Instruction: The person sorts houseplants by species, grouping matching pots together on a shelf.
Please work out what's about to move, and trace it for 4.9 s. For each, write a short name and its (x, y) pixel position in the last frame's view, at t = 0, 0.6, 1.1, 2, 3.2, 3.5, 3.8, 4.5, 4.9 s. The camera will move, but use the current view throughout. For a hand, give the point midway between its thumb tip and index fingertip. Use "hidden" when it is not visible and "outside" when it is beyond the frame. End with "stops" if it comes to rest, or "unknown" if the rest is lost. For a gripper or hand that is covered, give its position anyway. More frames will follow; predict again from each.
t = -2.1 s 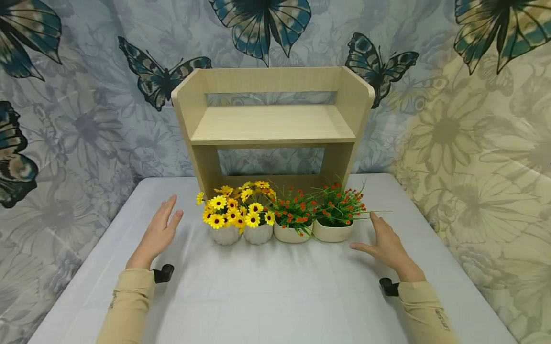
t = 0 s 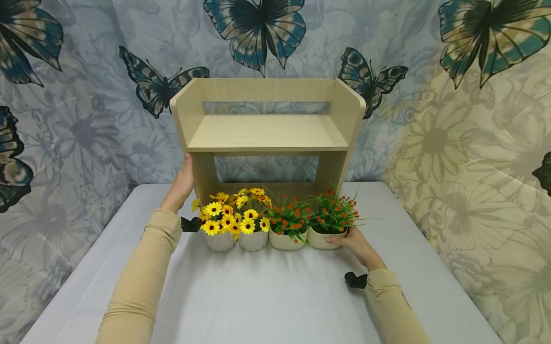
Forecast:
orange-flowered plant in oval cream pot: (329, 224) (329, 223) (329, 222) (351, 197) (299, 132) (284, 119) (269, 111) (237, 107) (233, 107)
right hand: (340, 228) (338, 226) (340, 226) (360, 203) (309, 134) (295, 123) (283, 114) (251, 110) (247, 109)

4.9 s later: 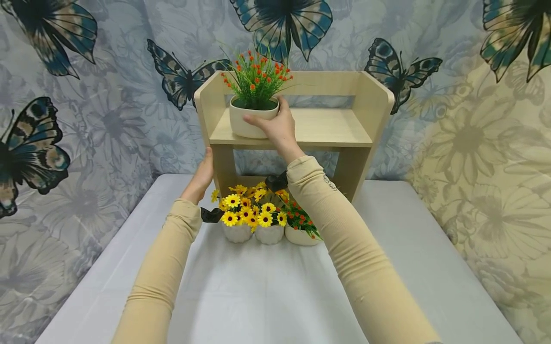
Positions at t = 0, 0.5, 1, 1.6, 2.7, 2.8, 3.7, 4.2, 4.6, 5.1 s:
right hand: (268, 103) (267, 104) (267, 104) (271, 104) (325, 149) (328, 154) (347, 217) (342, 229) (331, 229) (323, 227)

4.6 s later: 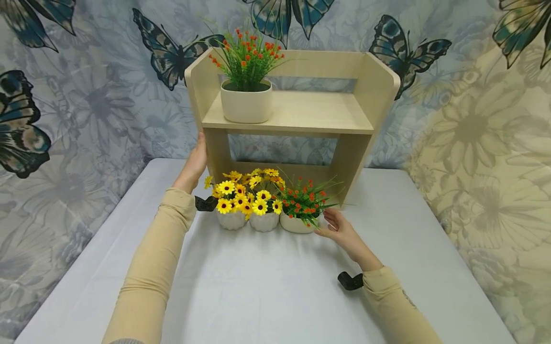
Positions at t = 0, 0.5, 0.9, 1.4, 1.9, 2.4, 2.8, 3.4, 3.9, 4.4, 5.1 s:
orange-flowered plant in oval cream pot: (302, 207) (302, 207) (302, 208) (302, 209) (304, 210) (305, 211) (309, 209) (325, 193) (334, 174) (338, 156) (342, 120)
right hand: (328, 219) (319, 217) (315, 217) (314, 214) (314, 214) (315, 216) (319, 215) (334, 198) (343, 178) (350, 161) (355, 126)

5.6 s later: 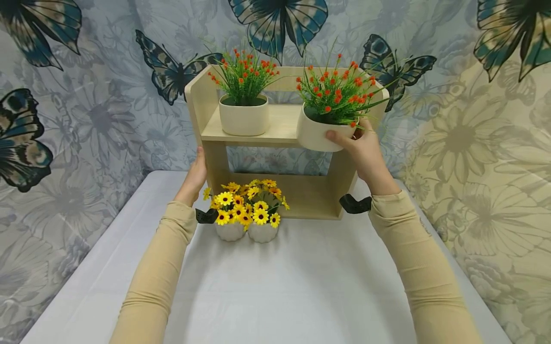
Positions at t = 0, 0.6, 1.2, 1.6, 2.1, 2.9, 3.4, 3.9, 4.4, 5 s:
orange-flowered plant in oval cream pot: (331, 110) (326, 102) (322, 99) stops
right hand: (345, 119) (339, 108) (337, 105) (336, 104) (334, 104) (333, 108) (338, 105) (356, 118) (352, 148) (326, 183)

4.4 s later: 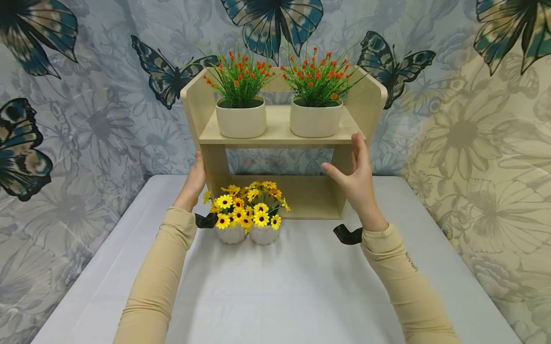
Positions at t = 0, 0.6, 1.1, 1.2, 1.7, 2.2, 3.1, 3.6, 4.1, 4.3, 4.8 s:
yellow daisies in ribbed white pot: (264, 214) (264, 214) (264, 214) (264, 214) (264, 214) (264, 214) (265, 214) (264, 214) (268, 214) (272, 210) (280, 198)
right hand: (350, 147) (325, 183) (307, 207) (305, 210) (290, 221) (280, 221) (272, 220) (268, 220) (272, 221) (275, 220) (286, 206)

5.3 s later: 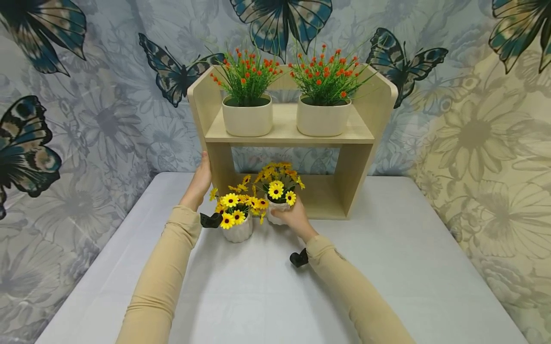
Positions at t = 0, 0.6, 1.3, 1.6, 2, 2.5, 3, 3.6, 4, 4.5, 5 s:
yellow daisies in ribbed white pot: (278, 194) (271, 190) stops
right hand: (287, 200) (283, 195) (278, 192) (278, 191) (279, 192) (279, 193) (285, 197) (291, 205) (301, 214) (286, 221) (264, 221)

